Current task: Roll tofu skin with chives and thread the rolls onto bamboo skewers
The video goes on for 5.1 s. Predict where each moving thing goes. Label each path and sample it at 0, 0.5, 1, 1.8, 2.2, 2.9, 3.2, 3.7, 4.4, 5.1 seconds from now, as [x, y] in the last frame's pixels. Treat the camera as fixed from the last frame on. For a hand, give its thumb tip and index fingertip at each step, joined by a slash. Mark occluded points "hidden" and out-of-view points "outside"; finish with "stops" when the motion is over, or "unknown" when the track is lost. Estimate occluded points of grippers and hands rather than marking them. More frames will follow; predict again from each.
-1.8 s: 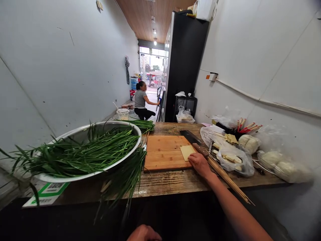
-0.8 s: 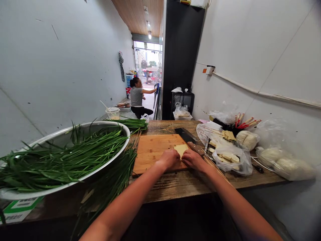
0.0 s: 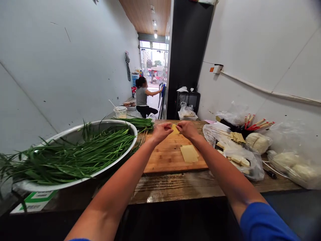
pale yellow tofu skin sheet: [175, 129] [161, 156] stops
small bunch of green chives: hidden hidden hidden hidden [108, 138] [108, 142] [113, 139] [142, 140] [170, 170] [169, 171]
left hand: [173, 131]/[173, 126] [157, 169]/[161, 166] [161, 181]/[160, 167] [74, 180]/[85, 176] [72, 162]/[81, 159] [110, 145]/[114, 145] [114, 145]/[113, 149] [149, 145]/[145, 147] [180, 170]/[179, 173] [178, 170]/[179, 174]
right hand: [177, 127]/[178, 130] [166, 163]/[164, 161] [161, 165]/[162, 157] [118, 141]/[118, 140] [116, 138]/[117, 139] [113, 142]/[114, 143] [129, 138]/[122, 131] [158, 144]/[156, 128] [183, 171]/[182, 155] [183, 173]/[180, 157]

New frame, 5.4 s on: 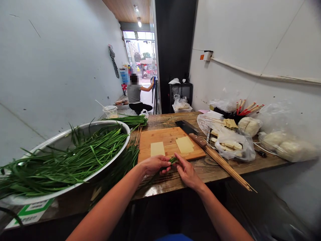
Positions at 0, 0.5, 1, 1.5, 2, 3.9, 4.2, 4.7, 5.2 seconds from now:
small bunch of green chives: [166, 165] [167, 168] [167, 167] [170, 165] [172, 164] hidden hidden [160, 149] [160, 146]
right hand: [178, 165]/[175, 151] [177, 158]/[177, 160] [180, 158]/[179, 156] [181, 163]/[179, 162] [181, 160]/[181, 162] [144, 117]/[141, 117] [111, 129]/[110, 130] [162, 150]/[159, 149] [165, 146]/[166, 148]

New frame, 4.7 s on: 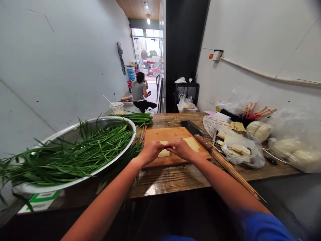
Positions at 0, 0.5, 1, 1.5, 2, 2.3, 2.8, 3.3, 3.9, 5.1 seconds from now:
small bunch of green chives: [165, 148] [166, 145] [169, 144] [171, 147] [169, 148] [167, 145] [164, 141] [163, 150] [166, 152] [165, 153]
left hand: [164, 148]/[167, 151] [163, 147]/[166, 149] [166, 146]/[168, 151] [168, 148]/[170, 147] [169, 146]/[172, 143] [167, 148]/[168, 143] [164, 144]/[165, 146] [162, 151]/[164, 153] stops
right hand: [167, 149]/[164, 148] [170, 145]/[171, 147] [169, 146]/[172, 145] [174, 149]/[178, 152] [169, 144]/[171, 147] [168, 143]/[167, 145] [168, 144]/[166, 144] [166, 152]/[165, 154] [172, 151]/[169, 151] [167, 155]/[165, 152]

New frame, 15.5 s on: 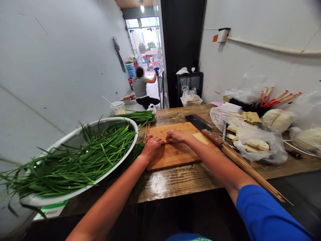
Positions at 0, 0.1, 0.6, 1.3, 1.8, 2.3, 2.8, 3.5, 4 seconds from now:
right hand: [168, 141]/[168, 142] [167, 140]/[167, 141] [168, 139]/[170, 141] [171, 146]/[172, 145] [172, 147]/[171, 146] [260, 166]/[255, 167] [274, 182]/[267, 182] [300, 195]/[295, 196] [305, 212]/[291, 204]

